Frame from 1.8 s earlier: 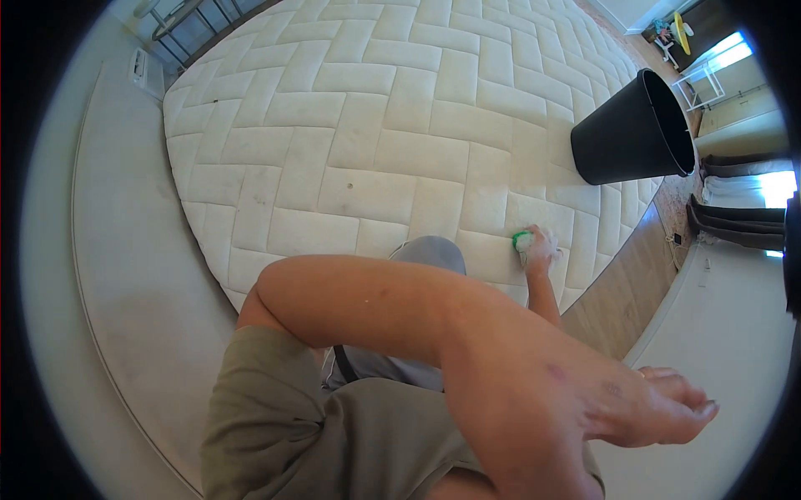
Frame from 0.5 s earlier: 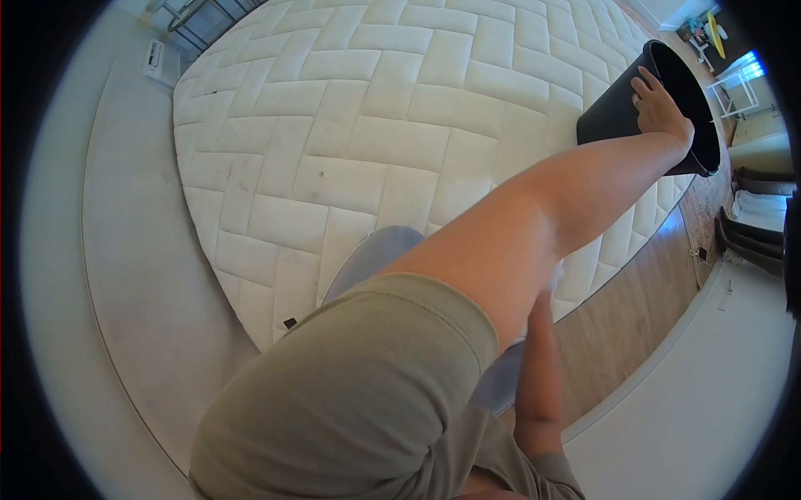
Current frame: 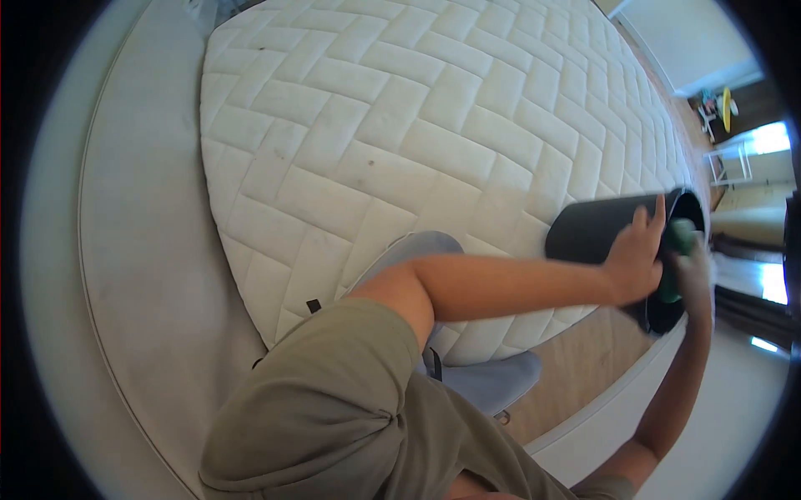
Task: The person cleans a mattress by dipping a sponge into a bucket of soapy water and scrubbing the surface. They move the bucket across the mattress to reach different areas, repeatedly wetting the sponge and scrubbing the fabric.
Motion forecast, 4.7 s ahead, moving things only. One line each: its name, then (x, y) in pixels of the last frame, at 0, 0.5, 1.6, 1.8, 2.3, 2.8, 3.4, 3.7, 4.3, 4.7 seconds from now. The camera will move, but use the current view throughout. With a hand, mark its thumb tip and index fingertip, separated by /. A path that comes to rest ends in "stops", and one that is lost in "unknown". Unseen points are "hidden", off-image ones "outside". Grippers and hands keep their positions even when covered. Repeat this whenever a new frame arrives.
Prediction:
black plastic bucket: (626, 247) (583, 258) (603, 180) stops
green scrubbing brush: (680, 247) hidden (659, 215) (644, 150) (341, 143) (298, 124) (290, 111) (313, 104) (324, 91) (362, 91)
left hand: (653, 262)/(654, 195) (614, 283)/(618, 212) (566, 136)/(551, 103) (303, 119)/(294, 104) (234, 156)/(219, 144) stops
right hand: (671, 255)/(679, 240) (624, 316)/(626, 304) (650, 220)/(648, 209) (631, 160)/(633, 136) (342, 145)/(338, 129) (305, 126)/(297, 112) (293, 115)/(290, 105) (314, 107)/(314, 99) (325, 95)/(323, 84) (359, 97)/(357, 83)

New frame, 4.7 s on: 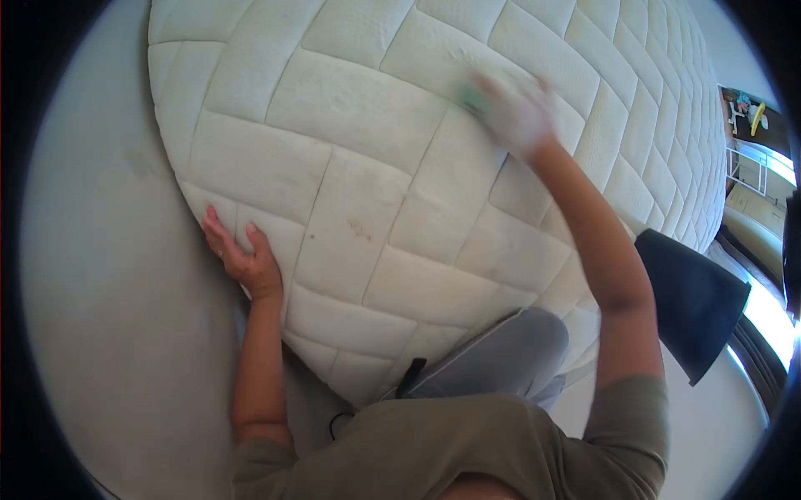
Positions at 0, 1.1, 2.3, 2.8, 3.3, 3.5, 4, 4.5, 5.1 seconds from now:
green scrubbing brush: (479, 97) (175, 109) (274, 33) (262, 52) (207, 118) outside (505, 163) (436, 137) (364, 127)
right hand: (474, 108)/(469, 77) (195, 102)/(193, 94) (285, 38)/(268, 26) (265, 49)/(257, 37) (213, 100)/(212, 90) (277, 4)/outside (511, 172)/(507, 145) (449, 153)/(433, 124) (368, 143)/(356, 123)

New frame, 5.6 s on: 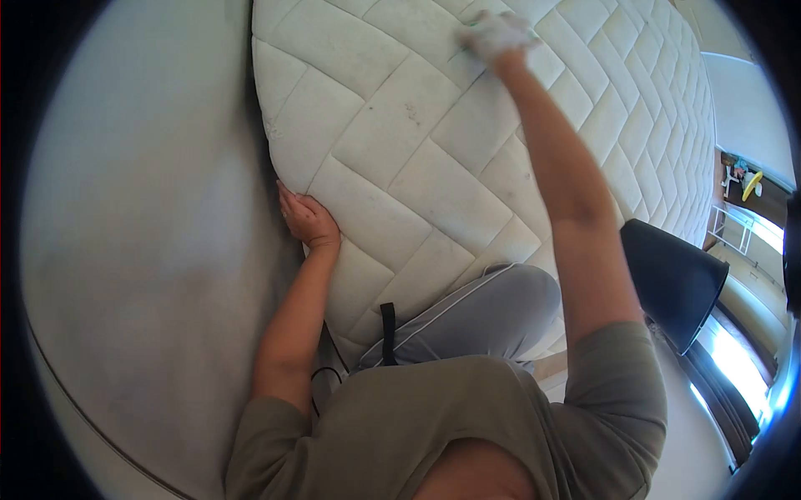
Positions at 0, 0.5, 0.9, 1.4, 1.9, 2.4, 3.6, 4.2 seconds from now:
green scrubbing brush: (483, 37) (500, 52) (450, 77) (497, 76) (482, 77) (471, 75) (657, 345) hidden
left hand: (300, 195)/(279, 182) (298, 197)/(277, 183) (296, 197)/(276, 184) (295, 196)/(277, 183) (294, 198)/(275, 186) (292, 197)/(275, 185) (451, 179)/(453, 150) (405, 167)/(406, 139)
right hand: (440, 52)/(450, 40) (458, 68)/(464, 56) (440, 92)/(439, 85) (463, 101)/(463, 89) (462, 97)/(463, 85) (454, 91)/(457, 78) (655, 355)/(658, 328) (681, 286)/(684, 284)

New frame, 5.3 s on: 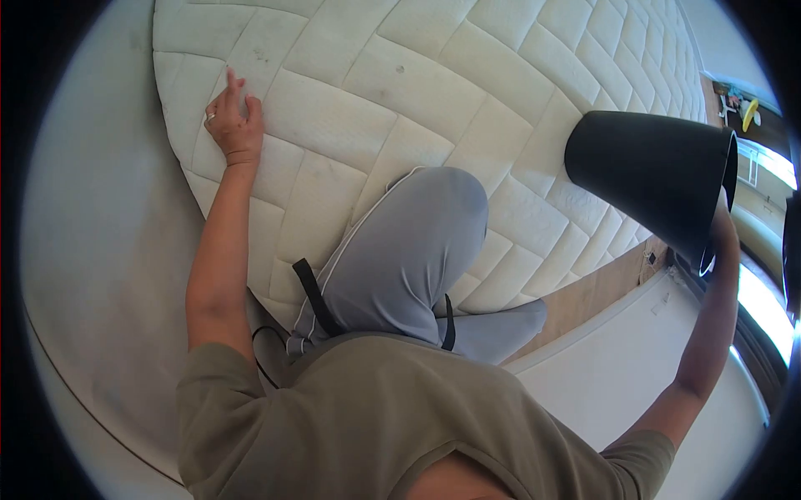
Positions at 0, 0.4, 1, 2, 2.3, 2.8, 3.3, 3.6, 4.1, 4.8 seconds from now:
green scrubbing brush: hidden hidden (743, 220) (365, 88) (370, 99) (469, 149) (401, 105) (419, 123) (484, 152) (482, 121)
left hand: (254, 96)/(241, 64) (375, 85)/(419, 54) (223, 108)/(197, 87) (239, 115)/(200, 111) (239, 113)/(202, 110) (240, 134)/(162, 113) (304, 244)/(149, 218) (309, 140)/(183, 141) (237, 96)/(196, 111) (234, 98)/(199, 109)
right hand: (696, 188)/(695, 178) (702, 194)/(703, 176) (738, 226)/(740, 208) (365, 103)/(364, 74) (368, 104)/(367, 81) (471, 162)/(462, 132) (411, 118)/(400, 86) (420, 131)/(411, 102) (476, 158)/(470, 138) (465, 121)/(465, 100)

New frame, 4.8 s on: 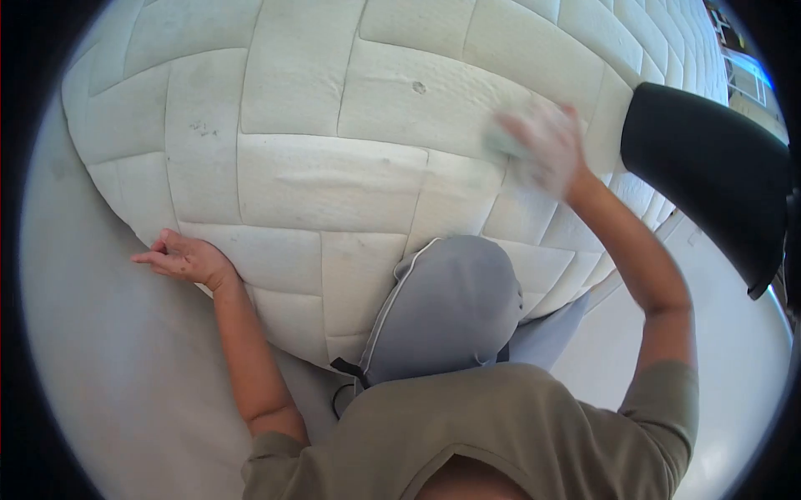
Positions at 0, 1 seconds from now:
green scrubbing brush: (511, 137) (168, 66)
right hand: (485, 141)/(477, 108) (185, 67)/(164, 46)

